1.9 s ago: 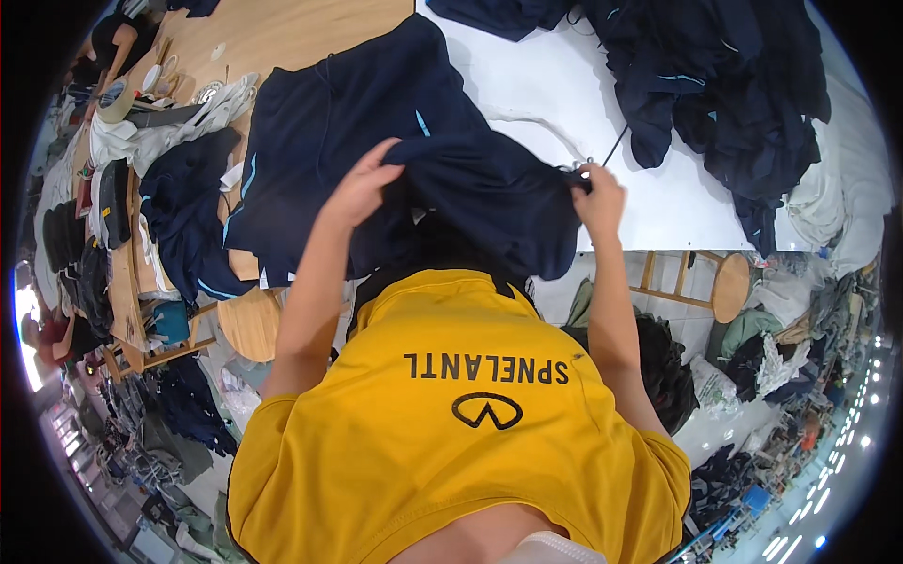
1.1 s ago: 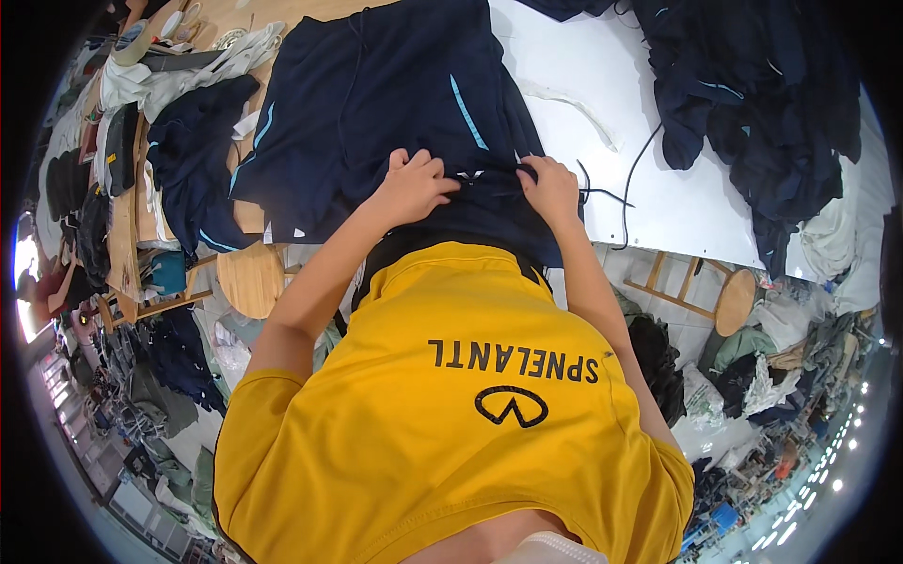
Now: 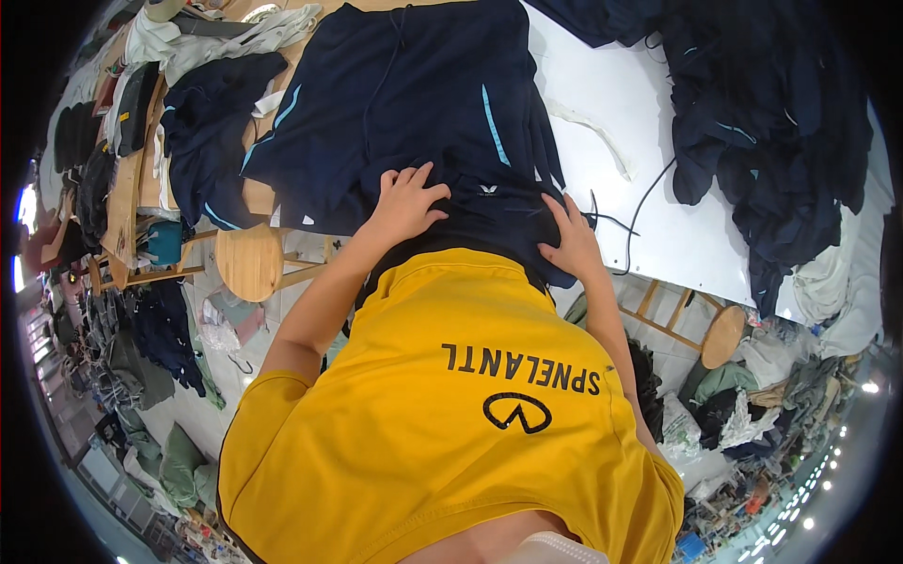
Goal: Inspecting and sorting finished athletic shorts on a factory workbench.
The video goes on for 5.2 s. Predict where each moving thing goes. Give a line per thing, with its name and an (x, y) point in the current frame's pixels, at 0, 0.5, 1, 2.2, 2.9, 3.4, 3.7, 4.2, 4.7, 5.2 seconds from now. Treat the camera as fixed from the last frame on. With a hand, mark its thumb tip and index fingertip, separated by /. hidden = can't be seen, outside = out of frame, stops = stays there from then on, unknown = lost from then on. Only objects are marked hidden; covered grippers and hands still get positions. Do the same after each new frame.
navy shorts with grey-white stripe: (494, 219) (545, 203) (202, 149) outside stops
navy shorts with blue stripes: hidden outside outside outside (756, 32) (636, 94) (432, 78) (478, 133) (510, 134) (470, 125)
left hand: (440, 214)/(443, 197) (519, 262)/(503, 170) (167, 230)/(167, 198) (272, 10)/(248, 33) (396, 20)/(416, 14) (368, 6)/outside (401, 51)/(451, 29) (470, 134)/(473, 117) (489, 90)/(497, 92) (336, 40)/outside
right hand: (545, 247)/(546, 198) (562, 231)/(575, 209) (573, 166)/(595, 107) (587, 72)/(615, 74) unknown

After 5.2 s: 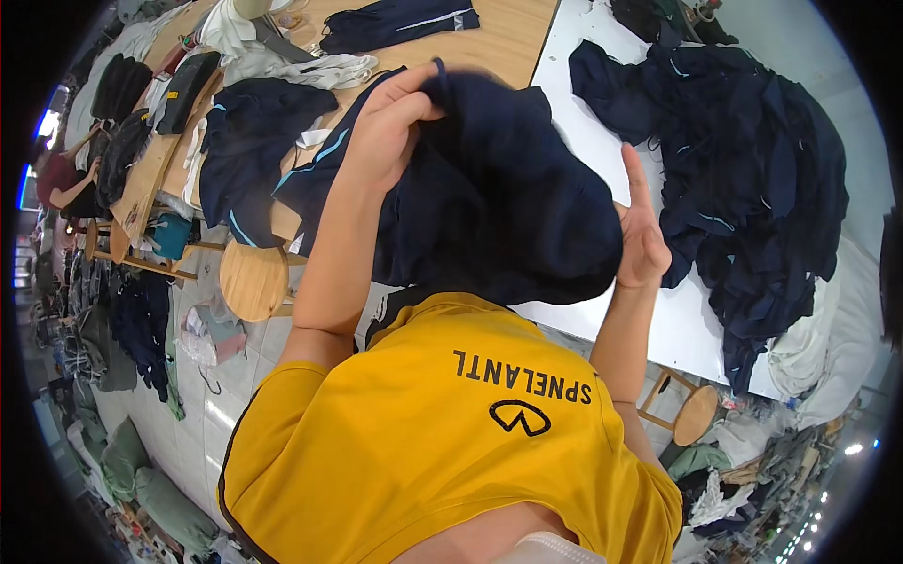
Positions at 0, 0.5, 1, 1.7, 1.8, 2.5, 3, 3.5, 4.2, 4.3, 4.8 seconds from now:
navy shorts with blue stripes: (508, 197) (494, 231) (481, 233) (490, 218) (494, 210) (533, 170) (578, 167) (598, 256) (548, 144) (541, 123) (536, 159)
left hand: (434, 108)/(470, 83) (461, 158)/(480, 144) (486, 254)/(488, 240) (454, 205)/(448, 219) (436, 184)/(432, 190) (368, 104)/(405, 55) (496, 158)/(517, 134) (602, 313)/(636, 308) outside/(529, 21) outside (435, 12)/(453, 18)
right hand: (634, 230)/(616, 148) (571, 214)/(594, 187) (511, 199)/(495, 174) (545, 173)/(543, 163) (555, 176)/(553, 161) (734, 154)/(727, 140) (755, 205)/(738, 114) (703, 114)/(664, 73) (673, 174)/(677, 140) (687, 177)/(685, 151) (671, 178)/(658, 159)

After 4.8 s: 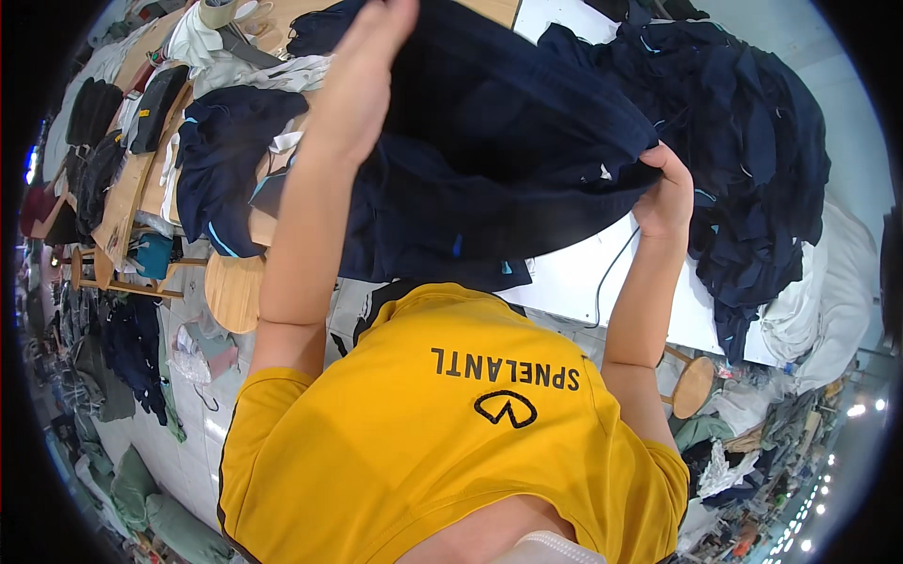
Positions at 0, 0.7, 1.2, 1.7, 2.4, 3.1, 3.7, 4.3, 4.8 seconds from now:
navy shorts with blue stripes: (508, 141) (546, 188) (547, 260) (589, 257) (434, 212) (405, 188) (410, 157) (421, 169) (431, 158)
left hand: (395, 1)/(414, 8) (511, 142)/(443, 101) (494, 245)/(509, 224) (538, 248)/(543, 239) (309, 180)/(301, 130) (298, 87)/(297, 80) (340, 76)/(335, 76) (368, 229)/(374, 202) (412, 201)/(409, 180)
right hand: (647, 150)/(632, 131) (667, 151)/(655, 128) (639, 241)/(607, 222) (689, 244)/(686, 213) (581, 214)/(588, 198) (544, 90)/(547, 69) (523, 107)/(528, 114) (479, 224)/(495, 201) (582, 115)/(605, 92)

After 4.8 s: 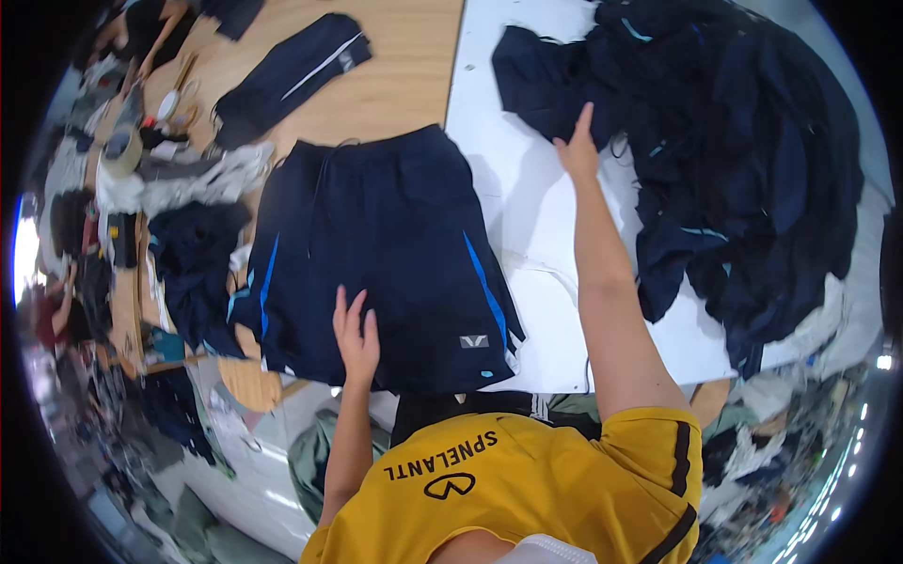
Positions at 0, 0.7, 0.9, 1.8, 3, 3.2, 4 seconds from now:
navy shorts with white stripes: (550, 85) (549, 166) (554, 179) (598, 254) (570, 253) (561, 251) (555, 267)
left hand: (371, 313)/(362, 292) (530, 287)/(539, 275) (538, 255)/(541, 240) (584, 292)/(570, 266) (505, 233)/(525, 229) (494, 245)/(518, 241) (503, 264)/(515, 257)
right hand: (560, 142)/(585, 107) (568, 213)/(582, 185) (609, 196)/(604, 191) (662, 303)/(658, 296) (564, 318)/(558, 307) (557, 330)/(554, 313) (536, 368)/(530, 357)

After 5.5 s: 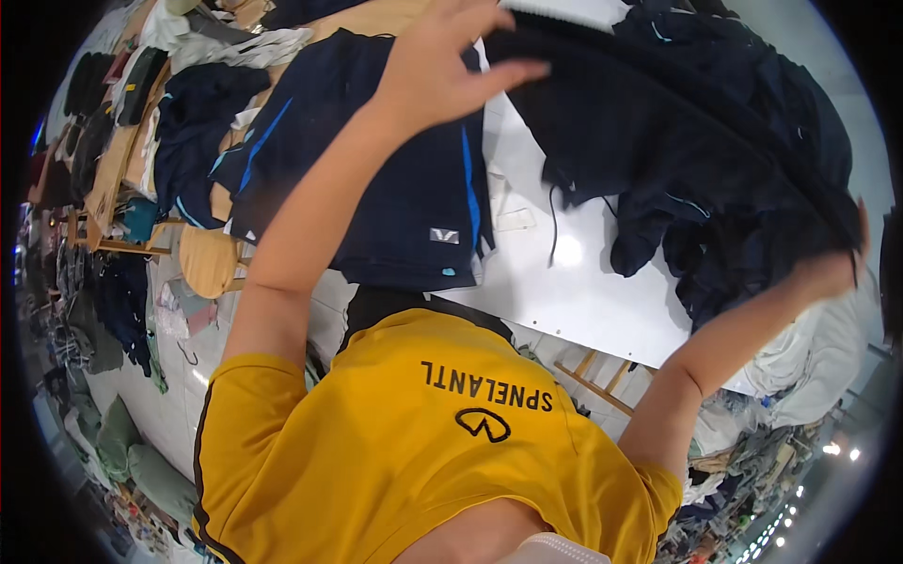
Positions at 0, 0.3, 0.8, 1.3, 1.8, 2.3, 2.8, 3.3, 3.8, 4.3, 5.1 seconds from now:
navy shorts with white stripes: (663, 127) (430, 110) (321, 168) (371, 144) (376, 143) (371, 152) (376, 139) (366, 143) stops
navy athletic shorts: hidden hidden hidden hidden hidden hidden hidden (693, 127) (728, 133) (600, 244) (503, 250)
left hand: (521, 75)/(508, 43) (188, 33)/(150, 1) (227, 68)/(232, 30) (365, 61)/(370, 31) (382, 107)/(403, 97) (359, 132)/(404, 111) (418, 70)/(438, 32) (423, 188)/(442, 147) (526, 153)/(536, 113) (587, 182)/(582, 204) (460, 227)/(471, 234)
right hand: (856, 234)/(858, 202) (847, 431)/(865, 358) (497, 100)/(504, 87) (466, 66)/(492, 57) (467, 85)/(483, 74) (458, 86)/(468, 84) (480, 84)/(486, 77) (627, 163)/(646, 163) (767, 164)/(753, 152) (710, 277)/(693, 265) (521, 273)/(517, 286)

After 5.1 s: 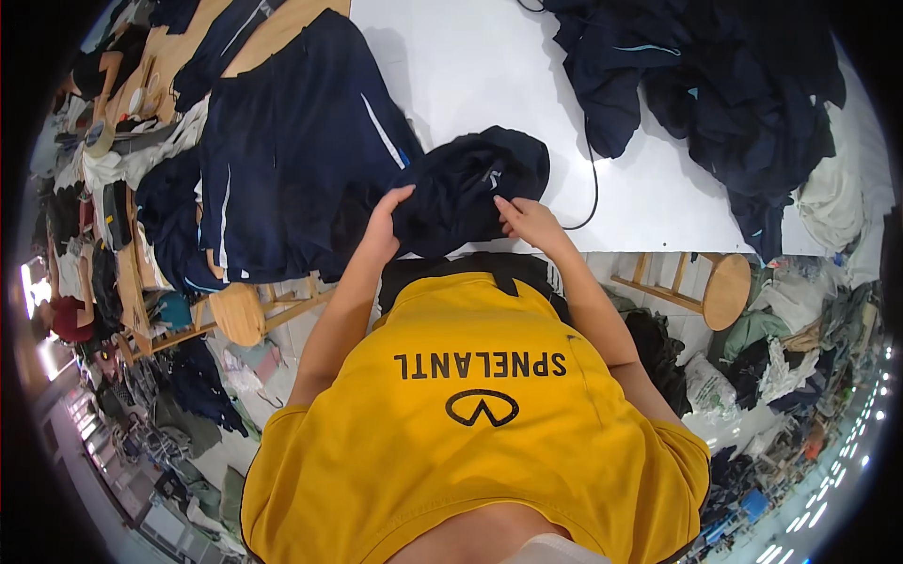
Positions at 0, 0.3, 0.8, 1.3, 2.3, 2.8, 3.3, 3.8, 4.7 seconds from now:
navy athletic shorts: (473, 186) (466, 185) (491, 189) (488, 182) outside (213, 47) stops
navy athletic shorts: hidden hidden hidden hidden outside outside outside (563, 184) (506, 177)
left hand: (405, 186)/(422, 186) (414, 214)/(424, 207) (462, 246)/(461, 225) (482, 266)/(459, 208) unknown
right hand: (495, 202)/(504, 216) (497, 195)/(492, 206) (544, 197)/(528, 187) (542, 198)/(532, 178) (604, 107)/(591, 104) unknown

